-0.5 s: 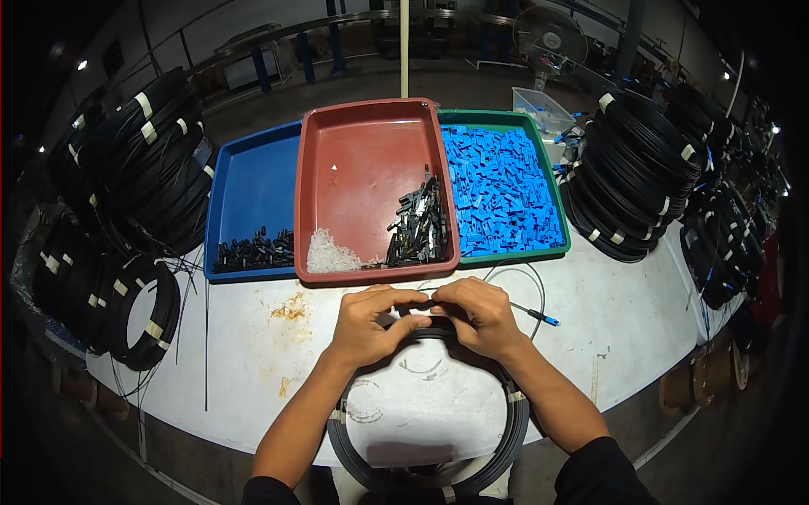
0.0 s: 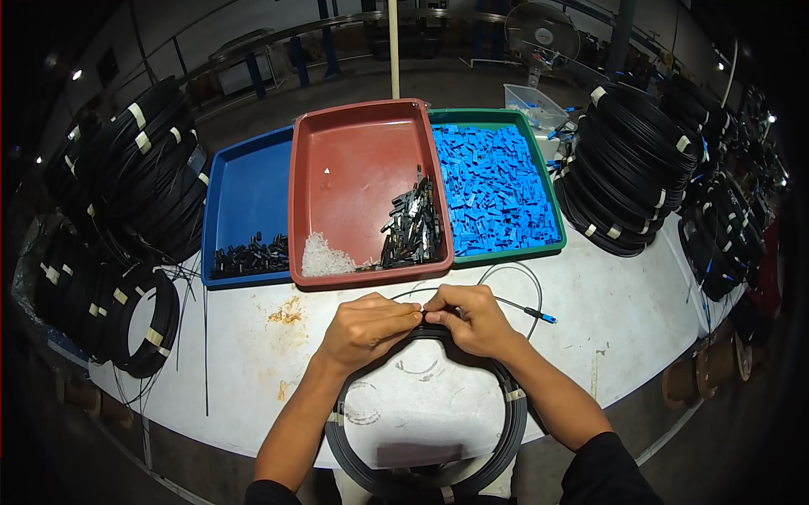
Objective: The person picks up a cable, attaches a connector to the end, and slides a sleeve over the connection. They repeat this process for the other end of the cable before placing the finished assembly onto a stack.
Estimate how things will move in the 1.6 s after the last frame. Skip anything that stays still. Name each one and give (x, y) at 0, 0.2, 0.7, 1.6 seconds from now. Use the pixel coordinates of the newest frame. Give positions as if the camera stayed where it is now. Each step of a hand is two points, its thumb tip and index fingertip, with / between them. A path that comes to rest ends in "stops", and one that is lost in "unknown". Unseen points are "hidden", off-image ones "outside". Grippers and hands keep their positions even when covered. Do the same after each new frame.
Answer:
left hand: (415, 326)/(418, 317) (409, 313)/(408, 304) (416, 313)/(412, 304) (413, 324)/(419, 317)

